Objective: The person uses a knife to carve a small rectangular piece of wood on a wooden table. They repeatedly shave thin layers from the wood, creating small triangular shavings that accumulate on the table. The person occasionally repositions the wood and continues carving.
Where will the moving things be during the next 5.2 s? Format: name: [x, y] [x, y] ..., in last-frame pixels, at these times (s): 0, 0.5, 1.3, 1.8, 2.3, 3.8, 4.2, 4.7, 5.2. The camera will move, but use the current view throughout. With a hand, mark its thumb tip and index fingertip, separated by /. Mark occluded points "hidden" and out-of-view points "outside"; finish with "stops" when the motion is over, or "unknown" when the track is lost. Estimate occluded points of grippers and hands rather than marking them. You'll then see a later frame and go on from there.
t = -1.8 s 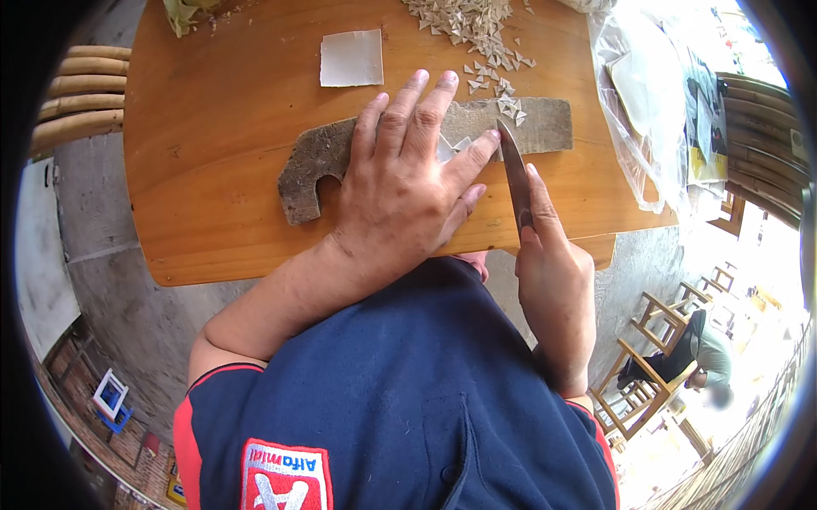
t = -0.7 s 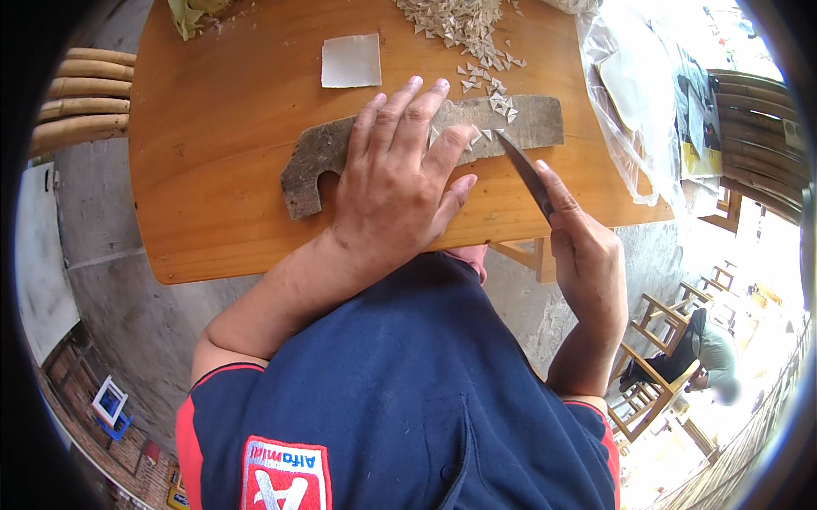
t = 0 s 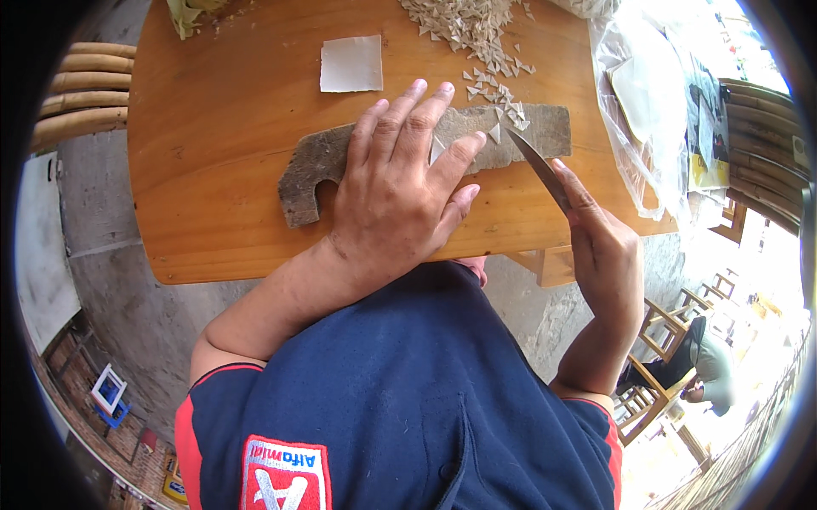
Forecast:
small knife: [555, 186] [543, 194] [506, 199] [496, 197] [501, 203] [574, 107] [566, 159] [543, 179] [491, 201]
left hand: [462, 185]/[477, 138] [456, 180]/[470, 147] [457, 182]/[472, 149] [461, 189]/[472, 150] [457, 178]/[466, 148] [427, 184]/[443, 156] [419, 171]/[442, 121] [402, 135]/[421, 101] outside
right hand: [572, 215]/[556, 163] [566, 223]/[544, 171] [518, 241]/[515, 176] [491, 246]/[515, 176] [492, 259]/[525, 176] [599, 135]/[576, 88] [586, 190]/[572, 144] [559, 209]/[547, 165] [520, 231]/[498, 182]

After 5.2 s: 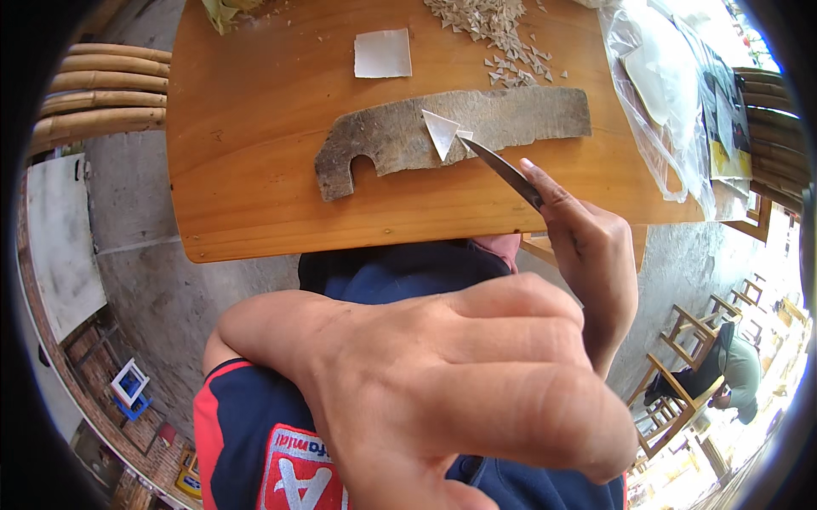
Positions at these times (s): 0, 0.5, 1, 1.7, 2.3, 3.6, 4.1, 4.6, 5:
small knife: [518, 182] [546, 169] [548, 159] [559, 162] [534, 204] [542, 172] [542, 166] [554, 187] [538, 179]
small white triangular piece: [465, 138] [493, 108] [493, 109] [502, 125] stops
left hand: [558, 498]/outside outside [463, 139]/[471, 96] [482, 163]/[490, 129] [482, 167]/[493, 131] [478, 165]/[488, 131] [477, 164]/[490, 133] [474, 163]/[487, 132] [474, 167]/[495, 123]
right hand: [548, 213]/[524, 162] [572, 201]/[556, 154] [570, 193]/[554, 142] [573, 203]/[564, 141] [538, 262]/[552, 187] [577, 218]/[548, 154] [577, 213]/[545, 154] [579, 222]/[563, 169] [556, 225]/[544, 156]

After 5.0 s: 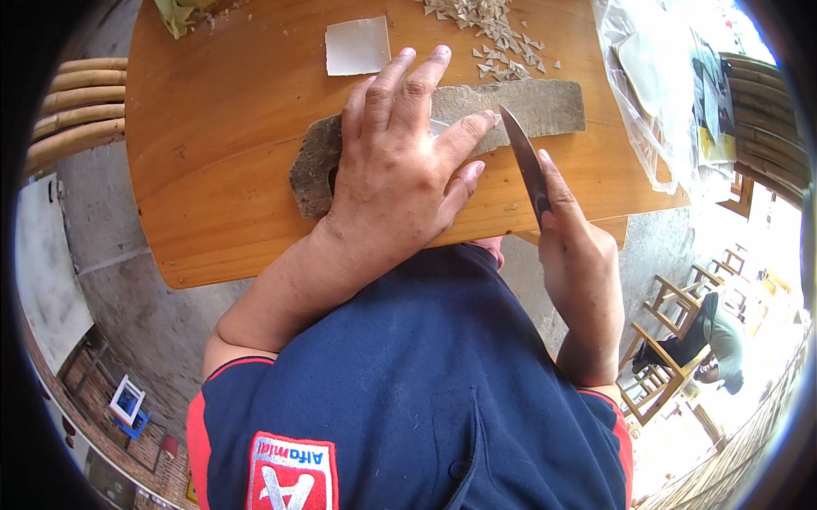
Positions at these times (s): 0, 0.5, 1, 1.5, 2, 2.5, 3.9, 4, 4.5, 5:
small knife: [532, 175] [520, 173] [523, 180] [537, 169] [551, 162] [545, 165] [539, 165] [537, 155] [574, 134] [585, 162]
left hand: [466, 164]/[489, 118] [470, 162]/[490, 122] [468, 156]/[488, 119] [461, 149]/[476, 121] [465, 153]/[484, 118] [464, 153]/[489, 120] [457, 133]/[474, 95] [456, 133]/[473, 92] [437, 144]/[450, 96] [430, 140]/[450, 105]
right hand: [551, 220]/[540, 152] [532, 217]/[529, 152] [520, 232]/[545, 157] [567, 207]/[548, 156] [580, 202]/[564, 157] [569, 206]/[553, 150] [571, 187]/[541, 147] [574, 171]/[542, 136] [594, 155]/[576, 113] [598, 188]/[591, 148]

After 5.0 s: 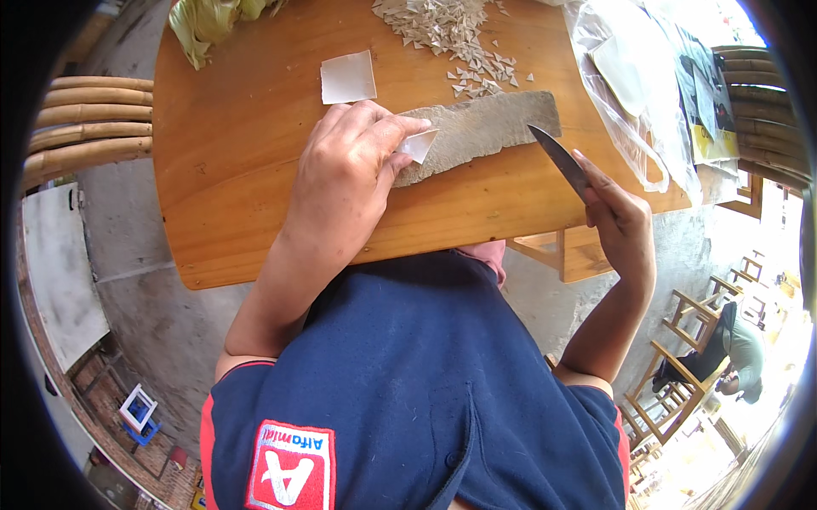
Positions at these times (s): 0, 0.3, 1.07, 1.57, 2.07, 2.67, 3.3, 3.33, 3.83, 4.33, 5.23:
small knife: [571, 171] [565, 179] [501, 156] [496, 160] [520, 186] [509, 170] [527, 149] [527, 149] [555, 166] [540, 176] [532, 157]
larger white triangular piece: [419, 145] [451, 132] [460, 120] [465, 123] [467, 125] [466, 115] [463, 108] [466, 109] [484, 113] [488, 119] [492, 120]
left hand: [410, 159]/[424, 126] [441, 142]/[458, 112] [447, 166]/[460, 137] [445, 169]/[457, 144] [444, 172]/[460, 138] [444, 171]/[458, 139] [456, 139]/[452, 104] [457, 140]/[455, 104] [467, 148]/[478, 116] [468, 147]/[477, 109] [467, 159]/[481, 128]
right hand: [587, 196]/[574, 156] [579, 207]/[569, 164] [536, 193]/[506, 142] [530, 205]/[500, 146] [556, 235]/[528, 174] [544, 212]/[514, 157] [558, 185]/[534, 137] [557, 186]/[534, 139] [573, 205]/[558, 156] [571, 210]/[550, 164] [567, 197]/[537, 147]

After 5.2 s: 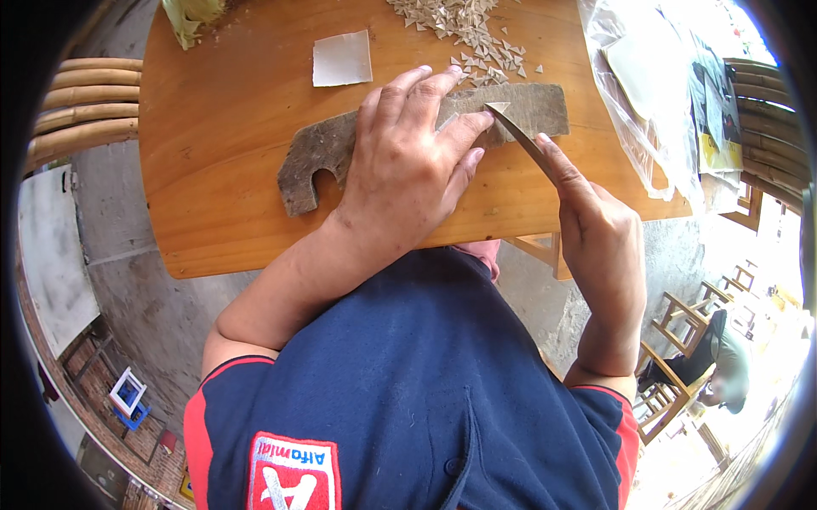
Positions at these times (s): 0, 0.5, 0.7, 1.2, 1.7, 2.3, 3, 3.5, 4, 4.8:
small knife: [535, 153] [543, 168] [554, 176] [524, 162] [517, 160] [526, 186] [541, 178] [552, 151] [544, 147] [553, 165]
left hand: [466, 151]/[483, 119] [465, 151]/[487, 113] [473, 151]/[494, 102] [471, 154]/[494, 109] [471, 153]/[490, 109] [470, 147]/[491, 107] [481, 158]/[504, 106] [481, 161]/[505, 107] [481, 162]/[502, 112] [472, 152]/[480, 110]
right hand: [569, 197]/[541, 143] [572, 208]/[553, 152] [579, 216]/[567, 158] [539, 208]/[534, 145] [504, 223]/[530, 138] [541, 235]/[539, 166] [561, 223]/[549, 163] [581, 188]/[560, 137] [580, 197]/[552, 139] [581, 200]/[563, 149]

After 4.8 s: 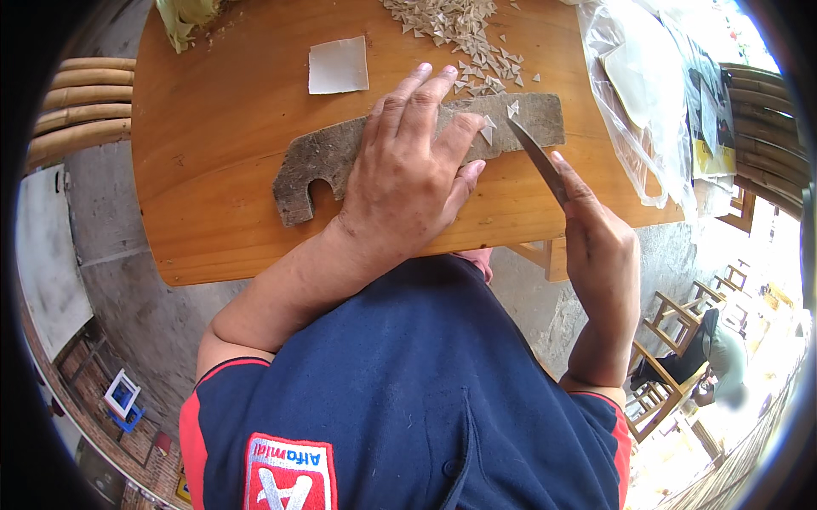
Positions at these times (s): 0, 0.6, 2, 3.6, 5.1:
small knife: [548, 173] [536, 183] [533, 174] [526, 187] [528, 183]
left hand: [468, 161]/[477, 119] [470, 164]/[478, 127] [468, 161]/[480, 130] [463, 160]/[478, 143] [467, 162]/[486, 137]
right hand: [575, 209]/[558, 159] [565, 225]/[549, 173] [558, 213]/[540, 160] [554, 231]/[535, 169] [549, 228]/[538, 169]

